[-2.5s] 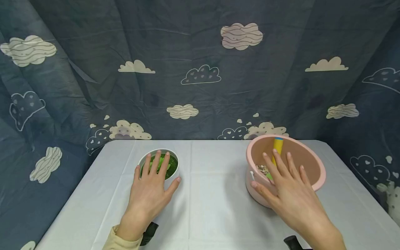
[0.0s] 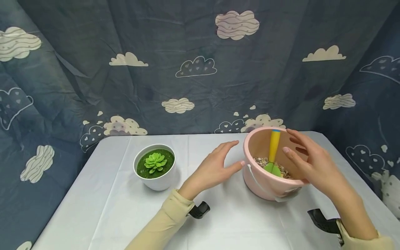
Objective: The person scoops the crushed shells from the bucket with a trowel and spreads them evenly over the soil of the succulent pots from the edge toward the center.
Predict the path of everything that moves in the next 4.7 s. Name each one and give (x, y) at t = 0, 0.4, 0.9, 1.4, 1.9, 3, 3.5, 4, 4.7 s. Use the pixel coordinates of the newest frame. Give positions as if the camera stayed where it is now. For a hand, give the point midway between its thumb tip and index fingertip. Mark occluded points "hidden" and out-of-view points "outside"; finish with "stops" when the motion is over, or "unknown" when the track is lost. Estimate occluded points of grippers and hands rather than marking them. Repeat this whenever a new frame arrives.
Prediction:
green trowel with yellow handle: (272, 157) (272, 157) (272, 157) (272, 157) (272, 158) (277, 146) (278, 142) (283, 153) (283, 157)
left hand: (247, 151) (256, 149) (261, 149) stops
right hand: (289, 140) (287, 135) (282, 135) (280, 136) (280, 137) (290, 126) (294, 127) (293, 136) (292, 143)

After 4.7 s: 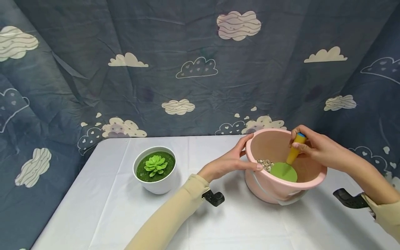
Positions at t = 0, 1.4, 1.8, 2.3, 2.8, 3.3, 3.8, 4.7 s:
green trowel with yellow handle: (290, 160) (280, 160) (280, 156) (294, 151) (305, 152) (307, 154) (302, 148) (280, 145)
left hand: (262, 149) (263, 149) (262, 149) (262, 149) (261, 148) (261, 148) (253, 148) (220, 142)
right hand: (296, 144) (288, 142) (294, 137) (318, 136) (334, 141) (342, 145) (338, 139) (312, 134)

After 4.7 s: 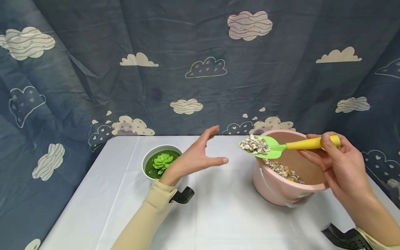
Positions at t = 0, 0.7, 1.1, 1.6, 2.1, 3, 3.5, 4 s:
green trowel with yellow handle: (290, 146) (265, 145) (254, 144) (236, 145) (216, 145) (196, 147) (190, 147) (188, 147)
left hand: (228, 142) (192, 145) (172, 153) (163, 161) stops
right hand: (324, 136) (299, 132) (288, 130) (267, 131) (246, 131) (221, 133) (214, 133) (211, 133)

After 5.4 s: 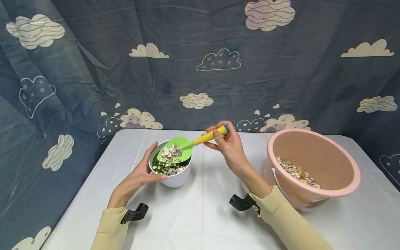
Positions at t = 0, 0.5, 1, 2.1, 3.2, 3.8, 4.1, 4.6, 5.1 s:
green trowel with yellow handle: (194, 142) (193, 143) (189, 144) (182, 147) (194, 144) (206, 144) (214, 142) (239, 137) (271, 134)
right hand: (219, 129) (218, 130) (214, 133) (203, 136) (222, 132) (237, 132) (248, 130) (278, 126) (315, 124)

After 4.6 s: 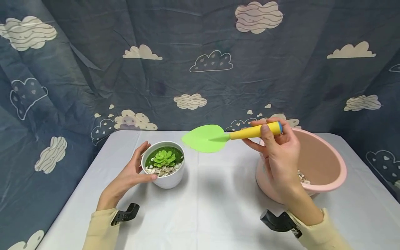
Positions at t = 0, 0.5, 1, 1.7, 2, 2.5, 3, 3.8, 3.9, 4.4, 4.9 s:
green trowel with yellow handle: (231, 135) (261, 132) (289, 129) (326, 129) (324, 140) (310, 149) (310, 149) (310, 148) (309, 151) (305, 152) (303, 150)
left hand: (159, 157) (162, 152) (188, 150) (225, 148) (239, 149) (261, 155) (274, 153) (280, 148) unknown
right hand: (267, 125) (302, 122) (332, 117) (371, 115) (357, 123) (331, 134) (329, 135) (325, 138) (324, 141) (320, 138) (317, 134)

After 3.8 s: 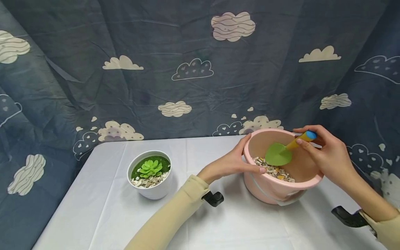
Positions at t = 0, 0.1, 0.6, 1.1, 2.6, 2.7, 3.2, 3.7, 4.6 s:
green trowel with yellow handle: (289, 147) (289, 149) (285, 150) (284, 148) (286, 156) (289, 156) (298, 152) (304, 148) (292, 146)
right hand: (302, 136) (301, 139) (298, 137) (295, 133) (300, 137) (305, 137) (319, 136) (333, 135) (325, 132)

